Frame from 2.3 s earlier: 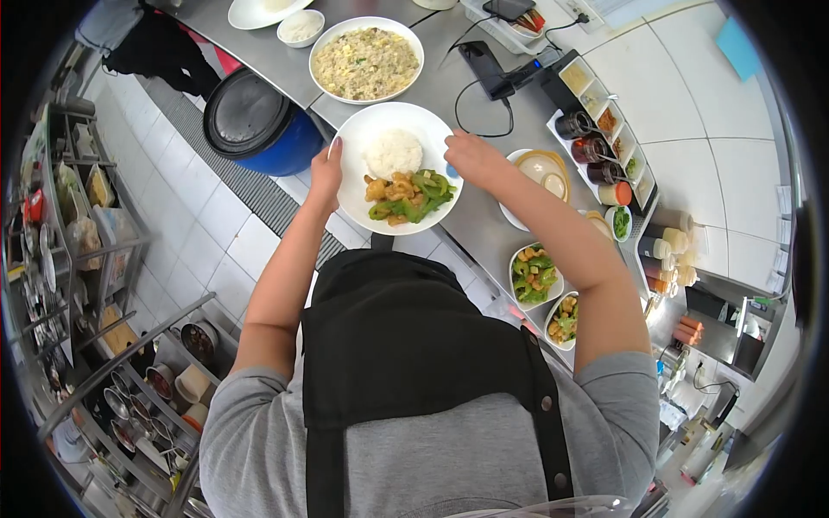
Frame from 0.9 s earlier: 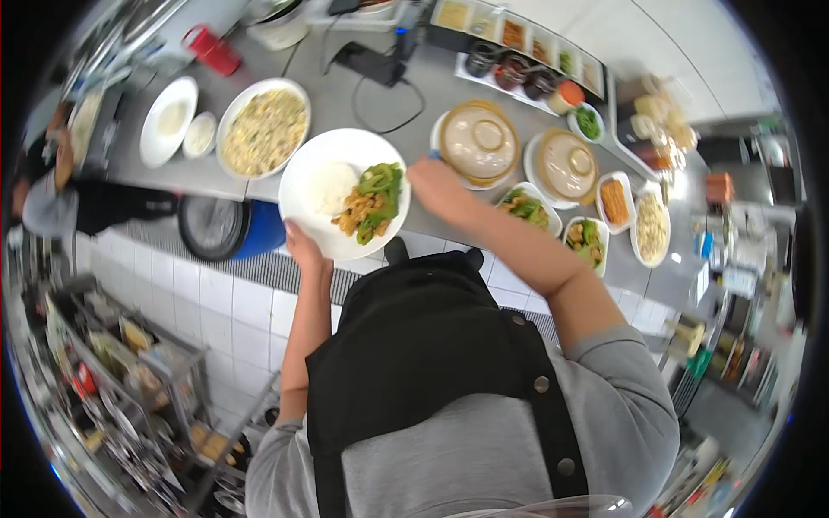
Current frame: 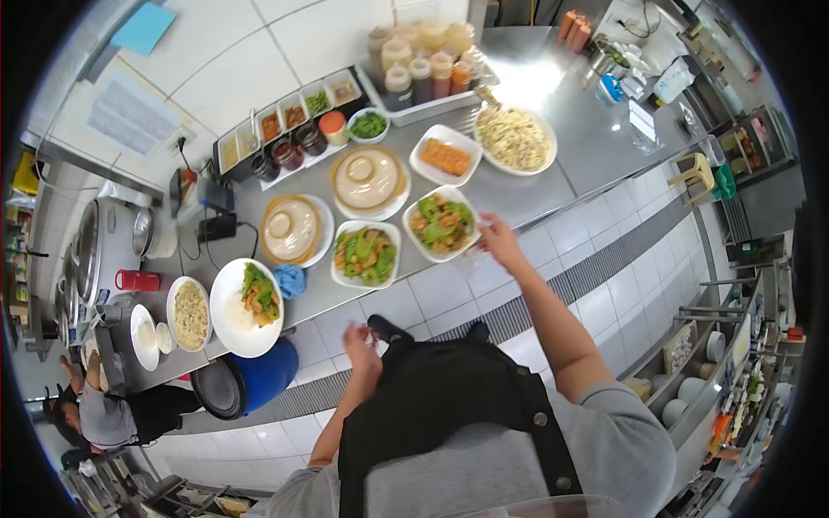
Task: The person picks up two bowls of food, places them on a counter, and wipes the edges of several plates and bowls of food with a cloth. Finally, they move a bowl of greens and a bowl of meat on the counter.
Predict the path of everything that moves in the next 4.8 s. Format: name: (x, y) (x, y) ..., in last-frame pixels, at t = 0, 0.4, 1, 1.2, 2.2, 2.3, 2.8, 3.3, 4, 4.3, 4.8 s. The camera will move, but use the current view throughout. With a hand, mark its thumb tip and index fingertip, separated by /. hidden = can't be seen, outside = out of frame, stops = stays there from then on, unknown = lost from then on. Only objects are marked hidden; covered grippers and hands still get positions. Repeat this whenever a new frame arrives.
square white bowl of greens and golden pieces: (442, 224) (454, 224) (586, 186) (603, 153) (555, 61) (555, 61) (554, 60) (559, 67) (573, 69) (571, 69) (577, 91)
square white bowl of greens and sliced meat: (365, 254) (365, 254) (380, 254) (412, 251) (563, 101) (553, 99) (540, 81) (529, 77) (528, 61) stops
left hand: (349, 324)/(354, 323) (388, 276)/(394, 272) (406, 274)/(411, 269) (439, 271)/(443, 267) (578, 121)/(578, 121) (567, 119)/(567, 119) (552, 98)/(551, 101) (536, 89)/(535, 92) (567, 74)/(568, 72) (569, 81)/(573, 81) (594, 120)/(592, 124)
right hand: (479, 226)/(480, 218) (487, 229)/(478, 225) (609, 196)/(601, 190) (622, 167)/(615, 163) (591, 86)/(587, 80) (601, 93)/(596, 87) (578, 70)/(575, 67) (579, 70)/(574, 68) (592, 75)/(587, 70) (593, 75)/(588, 71) (599, 90)/(591, 85)

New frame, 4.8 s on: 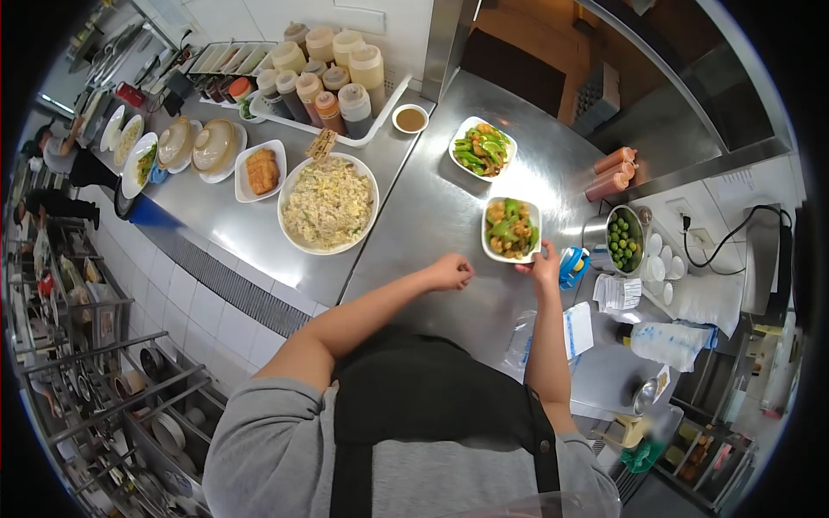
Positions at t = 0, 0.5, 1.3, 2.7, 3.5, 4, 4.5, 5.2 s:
blue cloth: (158, 174) (158, 174) (163, 178) (440, 288) (430, 298) (422, 306) (419, 299) (422, 311)
square white bowl of greens and golden pieces: (512, 229) (430, 255) (434, 253) (400, 273) (386, 275) (384, 275) (385, 276) (395, 263)
left hand: (470, 272)/(469, 274) (251, 231)/(253, 242) (164, 186)/(164, 183) (364, 276)/(375, 265) (352, 285)/(357, 274) (353, 289)/(359, 278) (357, 295)/(358, 285) (358, 278)/(361, 270)
right hand: (534, 253)/(537, 240) (462, 248)/(457, 233) (488, 307)/(494, 300) (442, 246)/(444, 242) (427, 264)/(433, 263) (414, 253)/(419, 252) (420, 283)/(428, 289) (442, 257)/(444, 261)

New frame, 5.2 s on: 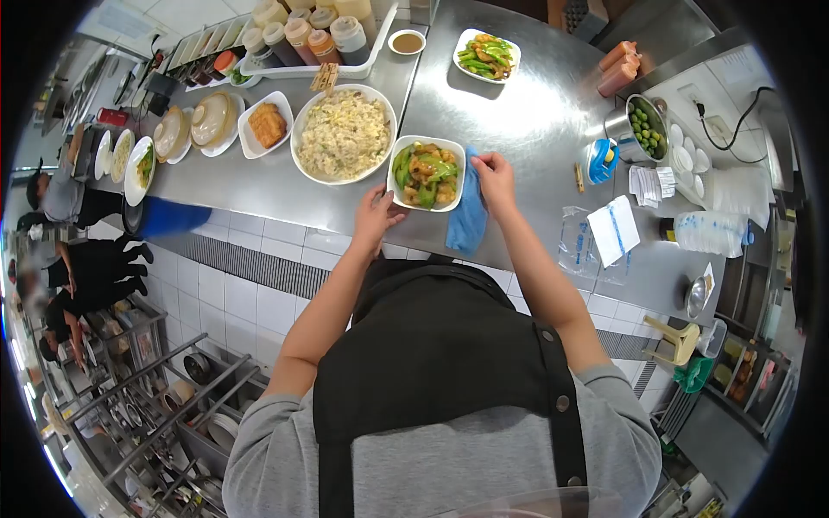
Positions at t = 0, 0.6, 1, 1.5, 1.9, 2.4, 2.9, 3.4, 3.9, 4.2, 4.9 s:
blue cloth: (468, 210) (464, 229) (451, 225) (457, 230) (496, 216) (496, 213) (360, 207) (370, 200) stops
square white bowl of greens and golden pieces: (426, 174) (428, 172) (434, 167) (447, 155) (533, 118) (545, 85) stops
white dish of golden fried rolls: (266, 124) (266, 124) (266, 124) (266, 124) (266, 124) (266, 124) (265, 125) (284, 140) (513, 149) (533, 148) (534, 147)
left hand: (391, 196)/(392, 190) (397, 195)/(397, 187) (417, 199)/(411, 192) (438, 191)/(444, 202) (512, 130)/(506, 141) (445, 118)/(454, 127) (249, 149)/(252, 149) (252, 166)/(260, 159) (479, 151)/(483, 153) (502, 155)/(497, 148) (310, 204)/(319, 206)
right hand: (473, 161)/(476, 165) (464, 199)/(473, 203) (458, 200)/(459, 206) (472, 246)/(463, 237) (506, 236)/(501, 223) (495, 226)/(501, 213) (376, 188)/(381, 179) (460, 201)/(462, 185) (465, 213)/(464, 196) (465, 211)/(464, 196) (400, 134)/(403, 116)

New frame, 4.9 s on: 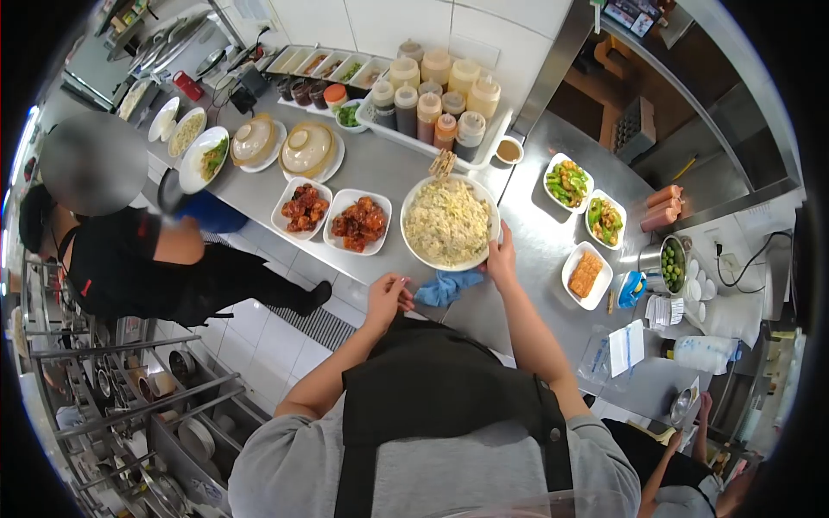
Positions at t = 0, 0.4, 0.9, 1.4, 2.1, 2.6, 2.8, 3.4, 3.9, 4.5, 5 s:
large round bowl of fried rice: (449, 221) (516, 235) (524, 237) (520, 228) stops
metal condiment spoon: hidden hidden hidden hidden hidden (327, 61) (329, 64) (321, 51) (298, 127) (306, 189) (328, 189)
left hand: (403, 280)/(408, 283) (304, 258)/(306, 262) (267, 216)/(267, 216) (276, 216)/(285, 207) (266, 187)/(263, 194) (266, 187)/(262, 193) (266, 187)/(262, 193) (266, 187)/(264, 193) stops
right hand: (494, 242)/(498, 225) (544, 272)/(559, 255) (536, 282)/(550, 278) (397, 126)/(420, 105) (306, 66)/(311, 64) (327, 55)/(332, 58) (329, 62)/(328, 64) (332, 51)/(332, 52) (315, 128)/(316, 126) (328, 187)/(323, 190) (352, 187)/(348, 188)

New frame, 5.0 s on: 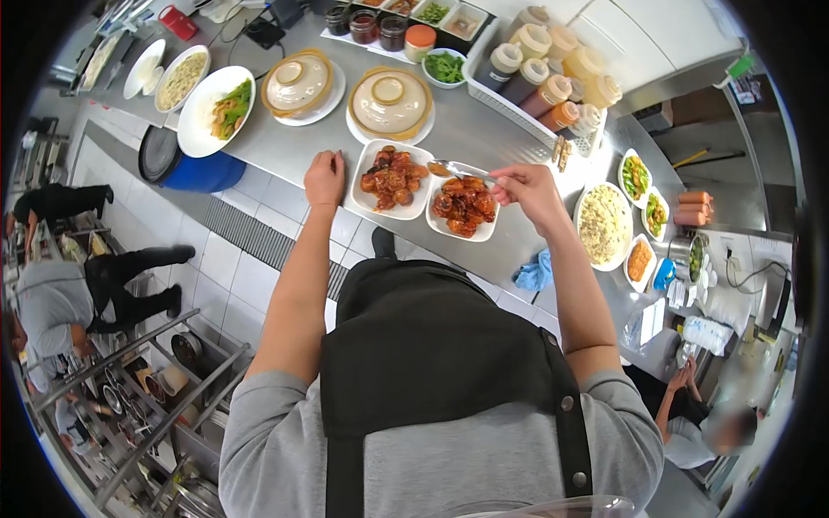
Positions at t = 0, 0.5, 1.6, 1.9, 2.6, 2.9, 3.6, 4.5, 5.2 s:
blue cloth: (534, 272) (534, 272) (534, 272) (534, 272) (534, 272) (534, 272) (519, 273) (517, 256) (508, 259)
square white bowl of glazed meat: (392, 179) (392, 179) (392, 179) (392, 179) (409, 185) (437, 187) (454, 199) stops
square white bowl of glazed meat: (464, 205) (464, 205) (464, 205) (464, 205) (493, 202) (545, 184) stops
metal condiment spoon: (464, 172) (507, 204) hidden hidden hidden hidden hidden hidden hidden
left hand: (339, 153)/(334, 161) (342, 153)/(337, 162) (338, 150)/(334, 158) (339, 150)/(337, 161) (383, 208)/(376, 183) (427, 225)/(407, 200) (432, 218)/(422, 203) (432, 227)/(428, 212) (435, 227)/(427, 211)
right hand: (504, 178)/(493, 176) (543, 229)/(534, 212) outside (432, 29)/(426, 2) (517, 230)/(514, 220) (562, 237)/(563, 227) (525, 231)/(525, 227) (502, 230)/(495, 226) (500, 236)/(494, 226)

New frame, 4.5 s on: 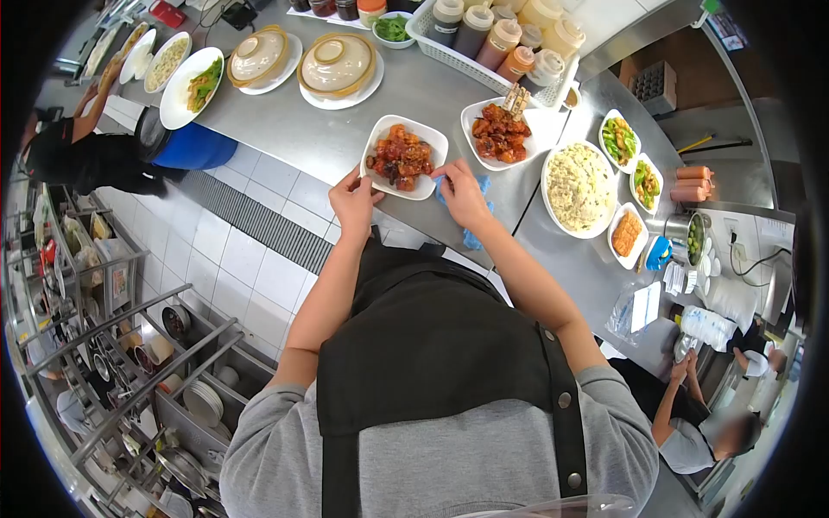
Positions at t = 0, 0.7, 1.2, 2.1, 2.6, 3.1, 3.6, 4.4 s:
blue cloth: (471, 214) (457, 215) (474, 223) (472, 226) (456, 190) (439, 165) stops
square white bowl of glazed meat: (404, 157) (403, 155) (405, 153) (406, 154) (403, 160) (382, 195) (431, 210) (567, 275)
square white bowl of glazed meat: (501, 133) (501, 133) (501, 133) (501, 133) (501, 133) (501, 133) (535, 206) (614, 290)
left hand: (368, 178)/(367, 164) (371, 178)/(366, 163) (371, 178)/(367, 165) (372, 176)/(369, 164) (371, 185)/(366, 173) (352, 224)/(342, 212) (391, 226)/(389, 211) (542, 283)/(543, 264)
right hand: (446, 182)/(438, 177) (439, 185)/(431, 173) (463, 188)/(463, 187) (452, 189)/(449, 190) (468, 209)/(463, 192) (496, 165)/(499, 168) (543, 239)/(537, 226) (610, 316)/(608, 305)

